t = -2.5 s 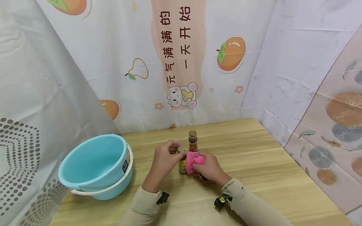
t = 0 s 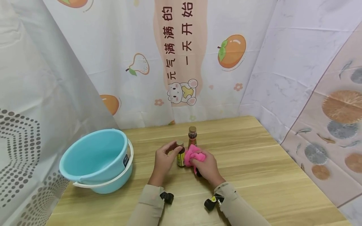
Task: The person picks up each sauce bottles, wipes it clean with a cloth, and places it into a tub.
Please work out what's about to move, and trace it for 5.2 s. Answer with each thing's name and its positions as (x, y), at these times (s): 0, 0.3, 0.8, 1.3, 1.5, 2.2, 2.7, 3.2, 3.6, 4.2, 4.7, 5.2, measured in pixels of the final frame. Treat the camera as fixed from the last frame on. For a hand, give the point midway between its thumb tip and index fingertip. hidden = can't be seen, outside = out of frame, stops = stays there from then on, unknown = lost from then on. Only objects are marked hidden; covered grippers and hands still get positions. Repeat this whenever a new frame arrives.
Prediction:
pink cloth: (194, 155) (194, 155) (196, 149) (197, 147) (197, 147) (194, 155) (193, 155) (196, 149) (195, 150) (194, 155) (193, 154) (196, 149)
right hand: (191, 159) (191, 157) (192, 152) (193, 150) (193, 151) (190, 159) (190, 159) (192, 152) (191, 153) (191, 159) (190, 159) (192, 152)

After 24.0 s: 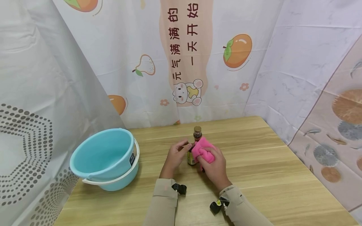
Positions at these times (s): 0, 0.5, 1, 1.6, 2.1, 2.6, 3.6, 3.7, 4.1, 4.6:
small dark sauce bottle with yellow label: (191, 154) (191, 154) (189, 153) (190, 153) (192, 155) (190, 153) (165, 133) (159, 130) (133, 120) (115, 124)
left hand: (189, 143) (189, 143) (188, 140) (190, 141) (190, 143) (189, 141) (163, 115) (157, 111) (128, 100) (107, 106)

